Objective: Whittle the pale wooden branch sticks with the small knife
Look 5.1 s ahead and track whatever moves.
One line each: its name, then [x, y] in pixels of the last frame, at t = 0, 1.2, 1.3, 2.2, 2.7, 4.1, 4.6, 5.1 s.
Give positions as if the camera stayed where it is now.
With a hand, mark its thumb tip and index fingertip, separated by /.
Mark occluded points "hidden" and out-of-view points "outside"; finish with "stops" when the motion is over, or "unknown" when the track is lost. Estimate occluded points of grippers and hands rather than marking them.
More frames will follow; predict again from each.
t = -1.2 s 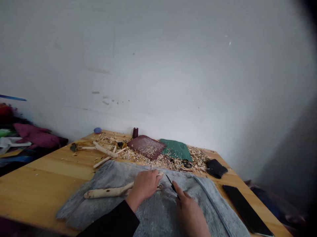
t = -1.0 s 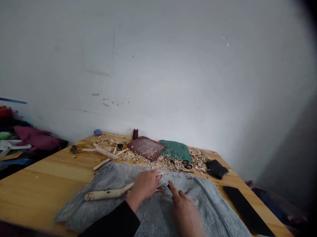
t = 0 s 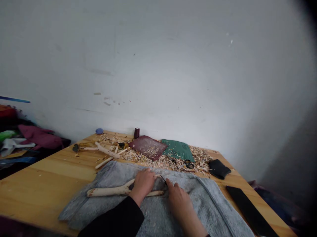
right hand: [176, 191]/[168, 180] [172, 187]/[166, 179] [175, 189]/[168, 179] [177, 192]/[168, 179] [170, 187]/[164, 183] [172, 191]/[166, 182] [174, 190]/[167, 181] [177, 194]/[168, 181]

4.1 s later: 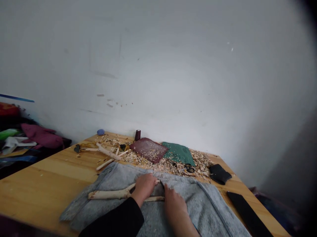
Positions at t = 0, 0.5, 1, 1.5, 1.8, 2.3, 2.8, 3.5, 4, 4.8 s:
small dark knife: [164, 187] [168, 188] [169, 189] [169, 190] [166, 189] [161, 185] [164, 187] [171, 190] [169, 190] [163, 187]
right hand: [173, 196]/[167, 186] [174, 194]/[167, 184] [177, 198]/[169, 185] [178, 198]/[168, 185] [175, 195]/[168, 189] [168, 187]/[164, 188] [171, 191]/[166, 190] [177, 198]/[169, 186] [176, 198]/[167, 188] [172, 194]/[166, 186]

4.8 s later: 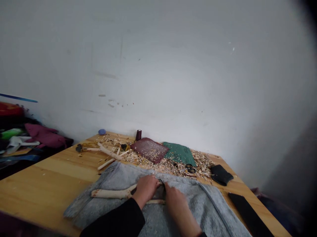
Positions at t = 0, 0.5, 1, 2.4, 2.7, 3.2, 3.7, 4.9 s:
forked pale wooden branch: [127, 194] [128, 194] [127, 194] [127, 194] [127, 193] [126, 193] [126, 182] [128, 176]
small dark knife: [164, 186] [166, 187] [171, 189] [171, 188] [170, 188] [170, 188] [168, 185] [166, 184]
left hand: [158, 183]/[156, 189] [158, 186]/[157, 190] [159, 184]/[158, 188] [158, 183]/[158, 187] [159, 183]/[158, 182] [151, 205]/[155, 184] [151, 182]/[151, 182] [157, 182]/[156, 179]
right hand: [173, 194]/[167, 186] [174, 195]/[168, 189] [176, 197]/[169, 185] [176, 197]/[170, 184] [176, 197]/[170, 184] [177, 197]/[170, 184] [180, 199]/[168, 181] [179, 198]/[168, 183]

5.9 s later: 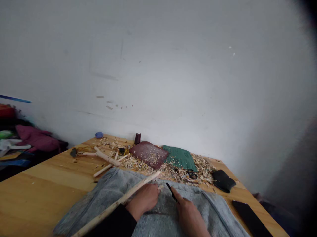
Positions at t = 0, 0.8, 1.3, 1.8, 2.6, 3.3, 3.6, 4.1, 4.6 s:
forked pale wooden branch: [122, 200] [123, 194] [123, 200] [123, 210] [123, 201] [122, 198] [124, 194] [125, 198] hidden
small dark knife: [173, 195] [165, 194] [168, 194] [168, 197] [165, 194] [171, 199] [166, 195] [162, 192] [163, 194]
left hand: [159, 190]/[157, 193] [157, 196]/[157, 198] [158, 195]/[158, 197] stops
right hand: [184, 206]/[172, 187] [180, 208]/[167, 192] [179, 207]/[168, 189] [183, 213]/[169, 193] [175, 202]/[165, 189] [180, 209]/[169, 191] [178, 207]/[167, 192] [171, 199]/[163, 189] [174, 205]/[164, 190]

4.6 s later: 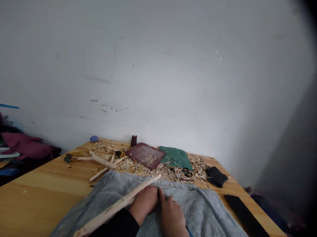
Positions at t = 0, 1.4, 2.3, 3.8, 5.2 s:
forked pale wooden branch: hidden [118, 198] [123, 192] [117, 199] [121, 197]
small dark knife: [159, 193] [165, 193] [160, 193] [166, 196] [159, 193]
right hand: [170, 203]/[161, 190] [178, 208]/[165, 189] [167, 199]/[161, 192] [177, 207]/[165, 188] [165, 197]/[159, 191]

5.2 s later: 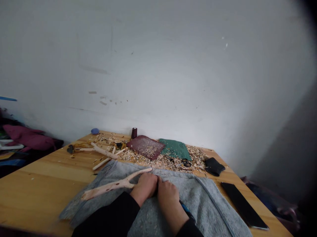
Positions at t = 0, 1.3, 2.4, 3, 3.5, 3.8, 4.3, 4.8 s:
small dark knife: [158, 180] [167, 182] [172, 177] [169, 180] [168, 180] [168, 181] [166, 181] [171, 178]
left hand: [156, 182]/[156, 184] [157, 181]/[154, 181] [164, 174]/[162, 177] [165, 173]/[159, 184] [164, 171]/[160, 181] [166, 175]/[162, 183] [165, 175]/[162, 181] [163, 168]/[161, 178]
right hand: [165, 184]/[159, 179] [173, 190]/[167, 173] [170, 179]/[171, 173] [164, 182]/[168, 169] [163, 182]/[166, 172] [163, 182]/[166, 171] [164, 192]/[166, 172] [173, 190]/[170, 171]

